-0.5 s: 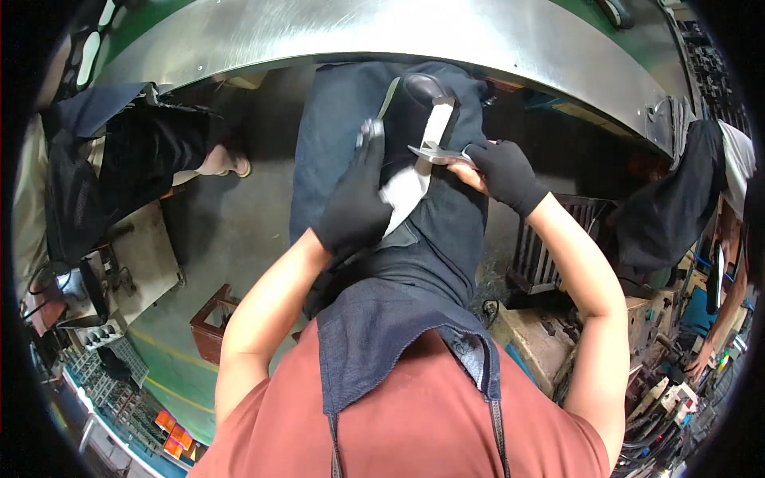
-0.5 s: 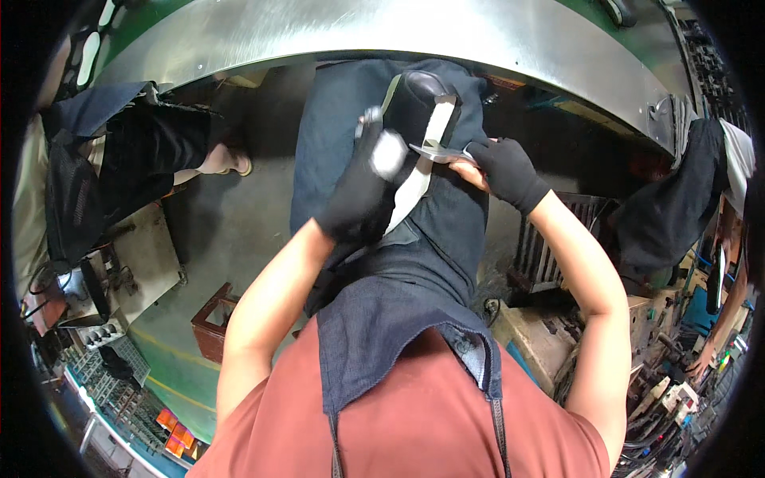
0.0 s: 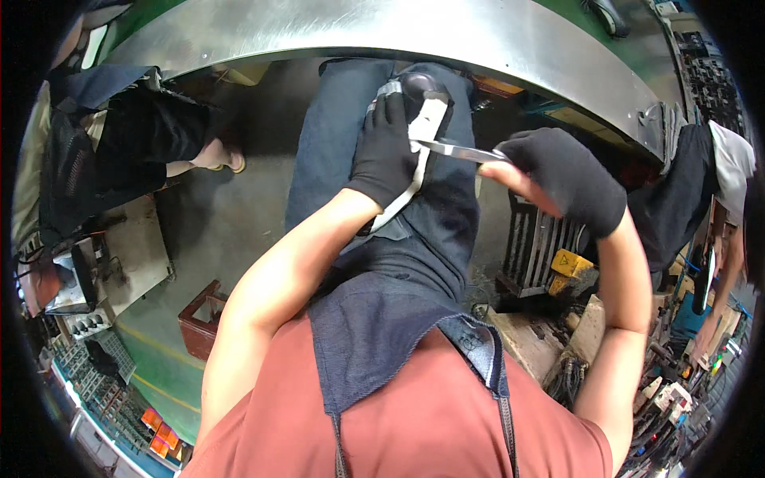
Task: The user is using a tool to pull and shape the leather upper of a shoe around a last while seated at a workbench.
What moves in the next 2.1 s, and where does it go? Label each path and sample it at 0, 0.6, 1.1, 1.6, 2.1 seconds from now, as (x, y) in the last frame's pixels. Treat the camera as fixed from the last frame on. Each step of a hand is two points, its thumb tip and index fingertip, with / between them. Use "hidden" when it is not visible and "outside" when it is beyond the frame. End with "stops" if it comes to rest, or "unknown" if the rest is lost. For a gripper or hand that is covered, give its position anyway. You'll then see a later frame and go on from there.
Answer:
metal lasting pliers: (464, 153) (441, 213) (430, 219) (430, 214) (424, 189)
left hand: (423, 139)/(399, 90) (404, 218)/(366, 173) (396, 223)/(383, 184) (402, 192)/(379, 162) (416, 204)/(404, 168)
right hand: (485, 176)/(512, 171) (450, 223)/(461, 230) (434, 238)/(449, 235) (436, 232)/(445, 232) (438, 206)/(443, 199)

